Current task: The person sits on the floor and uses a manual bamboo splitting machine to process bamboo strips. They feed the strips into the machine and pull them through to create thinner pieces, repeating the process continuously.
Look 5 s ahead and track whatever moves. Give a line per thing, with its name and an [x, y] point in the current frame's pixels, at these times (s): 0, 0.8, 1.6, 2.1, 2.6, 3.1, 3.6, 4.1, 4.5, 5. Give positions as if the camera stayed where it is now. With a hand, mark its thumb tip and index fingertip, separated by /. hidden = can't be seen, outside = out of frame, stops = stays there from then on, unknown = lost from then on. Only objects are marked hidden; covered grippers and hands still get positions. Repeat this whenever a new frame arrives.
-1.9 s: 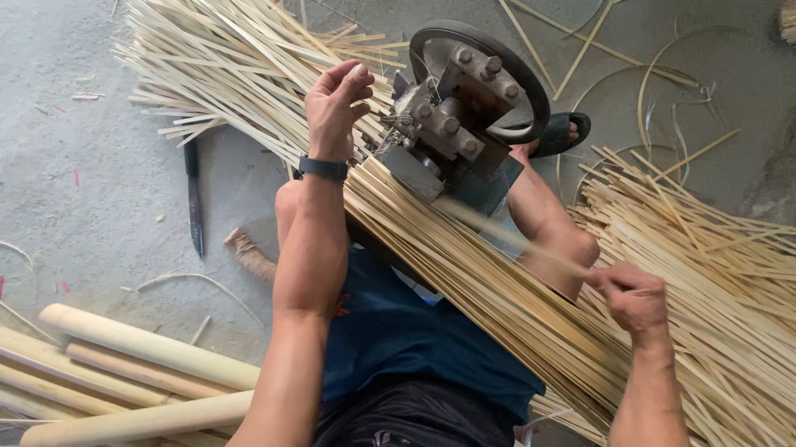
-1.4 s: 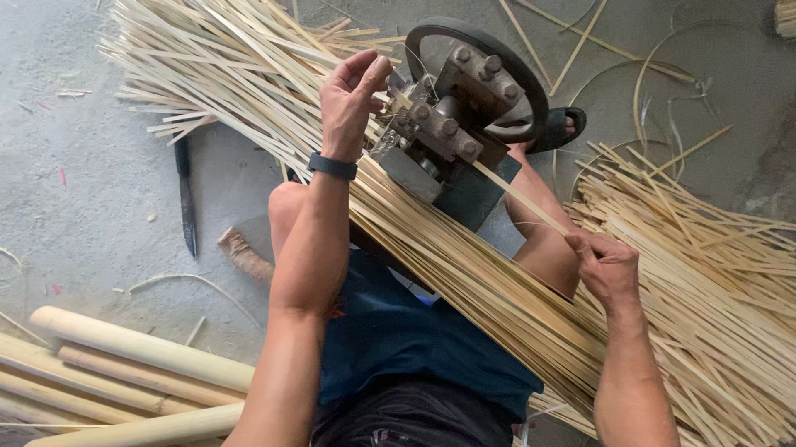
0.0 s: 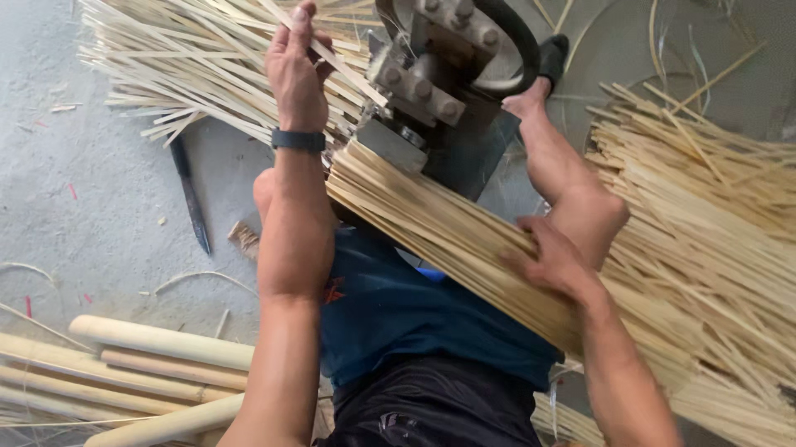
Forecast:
bunch of thin bamboo strips: [338, 65] [328, 58] [292, 34] [306, 48] [319, 44] [289, 41] [305, 43] [317, 46] [289, 40] [310, 43]
thin bamboo strip: hidden hidden [572, 180] [534, 165] [424, 97] hidden hidden hidden hidden hidden
thin bamboo strip: hidden hidden hidden hidden hidden [538, 222] [536, 170] [398, 83] hidden hidden
thin bamboo strip: hidden hidden hidden hidden hidden hidden hidden hidden [571, 181] [532, 163]
left hand: [298, 16]/[313, 11] [302, 19]/[311, 9] [288, 19]/[308, 13] [330, 28]/[333, 30] [320, 15]/[342, 22] [257, 17]/[287, 12] [324, 24]/[333, 32] [316, 16]/[339, 27] [269, 20]/[297, 22] [314, 21]/[333, 32]
right hand: [503, 253]/[519, 225] [529, 232]/[544, 222] [609, 208]/[590, 223] [571, 176]/[584, 206] [548, 231]/[549, 218] [577, 239]/[576, 229] [577, 192]/[578, 188] [545, 234]/[546, 223] [618, 222]/[620, 215] [566, 195]/[577, 178]

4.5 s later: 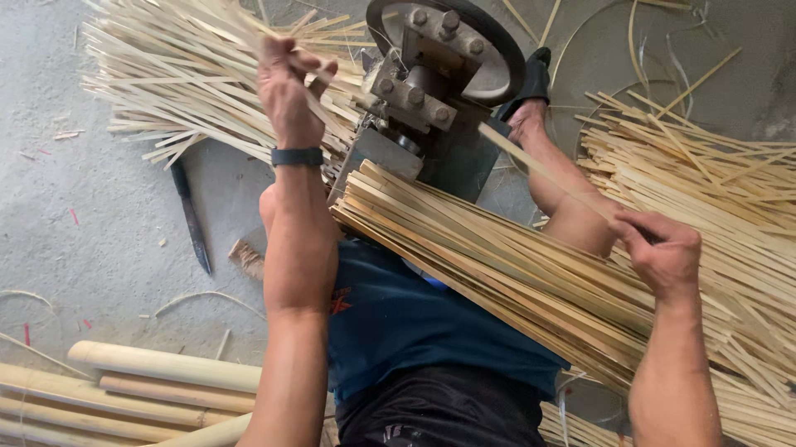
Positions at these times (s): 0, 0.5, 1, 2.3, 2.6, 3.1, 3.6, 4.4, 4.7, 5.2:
bunch of thin bamboo strips: [286, 62] [306, 65] [310, 63] [302, 65] [284, 71] [307, 66] [304, 67] [297, 66] [308, 68] [236, 72]
thin bamboo strip: [566, 186] [526, 170] hidden hidden hidden hidden hidden hidden hidden hidden
thin bamboo strip: hidden hidden hidden [521, 221] [545, 183] [534, 176] hidden hidden hidden hidden
thin bamboo strip: hidden hidden hidden hidden hidden hidden hidden [534, 172] [299, 45] hidden
thin bamboo strip: hidden hidden hidden hidden hidden hidden hidden hidden [589, 209] [521, 170]
left hand: [267, 45]/[293, 45] [309, 44]/[328, 54] [307, 42]/[328, 50] [303, 41]/[322, 49] [258, 43]/[284, 43] [315, 44]/[337, 60] [307, 41]/[323, 49] [319, 42]/[317, 51] [326, 45]/[329, 52] [227, 41]/[246, 54]
right hand: [614, 225]/[616, 218] [561, 200]/[571, 183] [560, 240]/[559, 232] [584, 244]/[584, 237] [614, 225]/[618, 226] [564, 203]/[580, 201] [565, 234]/[566, 226] [575, 224]/[592, 203] [589, 234]/[585, 220] [527, 181]/[537, 165]

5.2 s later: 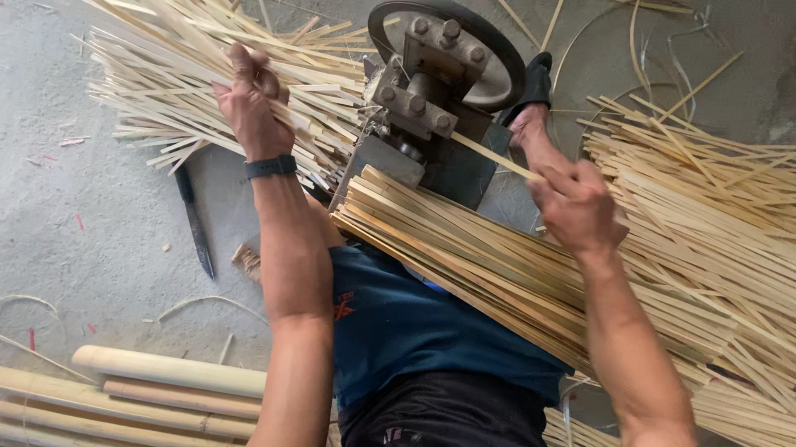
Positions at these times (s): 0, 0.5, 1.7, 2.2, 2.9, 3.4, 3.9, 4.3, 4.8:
bunch of thin bamboo strips: [239, 77] [293, 71] [283, 69] [308, 74] [276, 73] [306, 69] [223, 79] [290, 73] [284, 74]
thin bamboo strip: [522, 173] [454, 137] hidden hidden hidden hidden hidden hidden hidden
thin bamboo strip: hidden hidden [528, 169] [362, 73] hidden hidden hidden hidden hidden
thin bamboo strip: hidden hidden hidden hidden [525, 172] [351, 77] hidden hidden hidden
thin bamboo strip: hidden hidden hidden hidden hidden hidden [549, 187] [520, 170] hidden
left hand: [231, 46]/[249, 59] [308, 46]/[322, 53] [300, 48]/[304, 49] [311, 43]/[336, 54] [299, 53]/[295, 55] [313, 40]/[338, 57] [229, 53]/[240, 67] [313, 51]/[311, 57] [285, 41]/[305, 59]
right hand: [528, 183]/[538, 168] [541, 227]/[547, 221] [560, 197]/[571, 180] [527, 243]/[531, 237] [551, 195]/[558, 182] [547, 243]/[547, 237] [625, 228]/[633, 220] [562, 207]/[574, 189] [576, 240]/[576, 230]

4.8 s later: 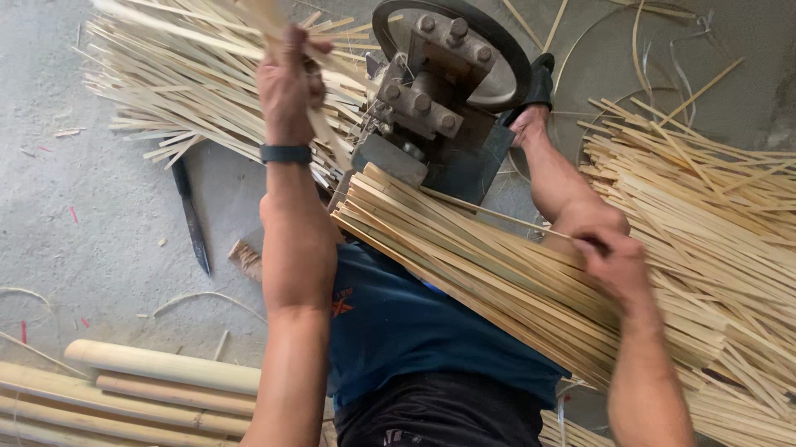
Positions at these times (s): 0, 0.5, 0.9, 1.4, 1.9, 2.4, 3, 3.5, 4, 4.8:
bunch of thin bamboo strips: [289, 65] [272, 66] [307, 62] [279, 68] [288, 66] [310, 66] [279, 68] [277, 61] [308, 62] [276, 62]
thin bamboo strip: [516, 221] [536, 176] [459, 138] hidden hidden hidden hidden hidden hidden hidden
thin bamboo strip: hidden hidden hidden [517, 225] [537, 180] [436, 123] hidden hidden hidden hidden
thin bamboo strip: hidden hidden hidden hidden hidden hidden hidden [561, 185] [530, 178] hidden
left hand: [290, 30]/[310, 50] [273, 34]/[289, 46] [314, 33]/[326, 37] [263, 28]/[283, 32] [299, 37]/[299, 27] [321, 33]/[327, 34] [250, 29]/[266, 37] [289, 32]/[290, 45] [324, 39]/[333, 45] [268, 34]/[278, 44]
right hand: [576, 241]/[577, 231] [578, 211]/[585, 197] [545, 240]/[550, 225] [563, 250]/[565, 245] [578, 214]/[591, 201] [543, 244]/[544, 234] [558, 249]/[557, 241] [659, 233]/[649, 236] [567, 214]/[585, 206] [579, 209]/[587, 201]

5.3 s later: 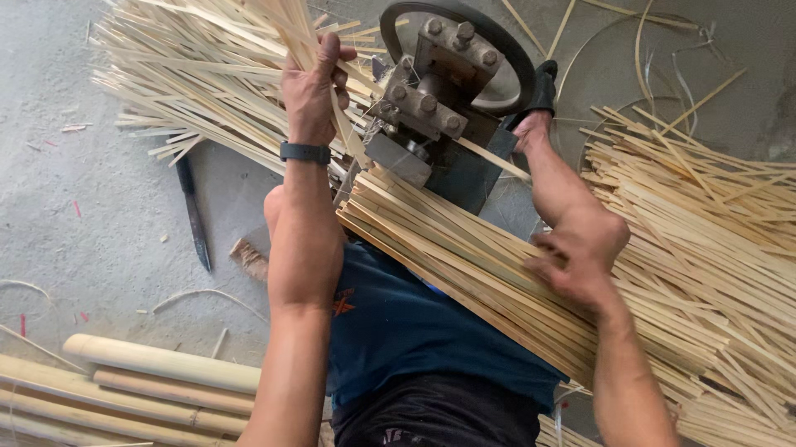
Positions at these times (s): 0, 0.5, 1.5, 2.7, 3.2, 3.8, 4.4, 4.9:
bunch of thin bamboo strips: [315, 67] [299, 69] [291, 66] [310, 66] [282, 66] [318, 69] [288, 67] [296, 70]
thin bamboo strip: hidden hidden hidden [512, 223] [553, 195] [503, 165] hidden hidden
thin bamboo strip: hidden hidden hidden hidden hidden hidden [513, 228] [547, 192]
left hand: [328, 39]/[332, 42] [297, 32]/[304, 43] [311, 36]/[306, 35] [324, 44]/[328, 49] [285, 36]/[290, 50] [335, 44]/[352, 64] [285, 36]/[299, 46] [321, 53]/[319, 43]
right hand: [524, 264]/[532, 242] [550, 255]/[551, 233] [552, 249]/[552, 243] [569, 244]/[570, 238] [626, 225]/[631, 235] [559, 220]/[577, 206] [564, 253]/[565, 240] [607, 220]/[611, 219]

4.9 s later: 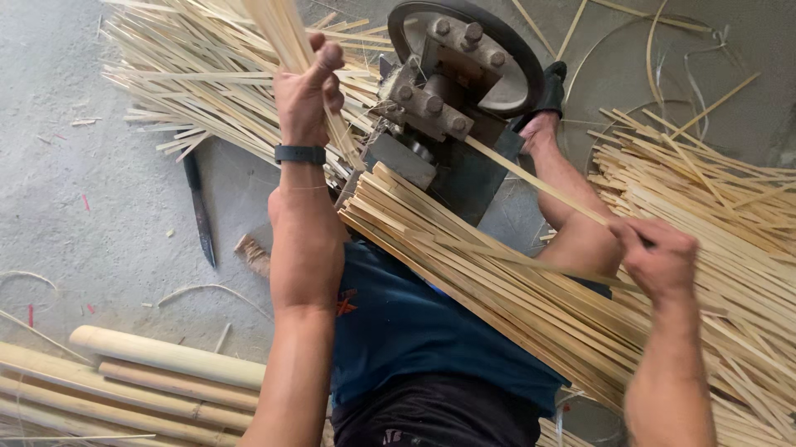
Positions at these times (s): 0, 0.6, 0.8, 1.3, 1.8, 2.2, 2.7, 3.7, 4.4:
bunch of thin bamboo strips: [302, 67] [333, 66] [320, 64] [300, 65] [321, 63] [303, 64] [285, 63] [315, 65] [291, 60]
thin bamboo strip: [553, 192] [428, 116] hidden hidden hidden hidden hidden hidden hidden
thin bamboo strip: hidden hidden [551, 202] [543, 184] [359, 68] hidden hidden hidden hidden
thin bamboo strip: hidden hidden hidden hidden hidden hidden [570, 206] [336, 50] hidden
left hand: [328, 50]/[325, 40] [350, 43]/[355, 39] [336, 41]/[352, 54] [303, 37]/[317, 58] [336, 40]/[339, 39] [302, 32]/[315, 46] [294, 41]/[295, 35] [331, 39]/[332, 35] [296, 32]/[314, 58]
right hand: [614, 222]/[618, 221] [568, 272]/[574, 260] [600, 247]/[604, 243] [577, 221]/[587, 206] [548, 255]/[549, 250] [543, 268]/[545, 260] [655, 245]/[657, 260] [558, 250]/[560, 244] [567, 262]/[574, 251]

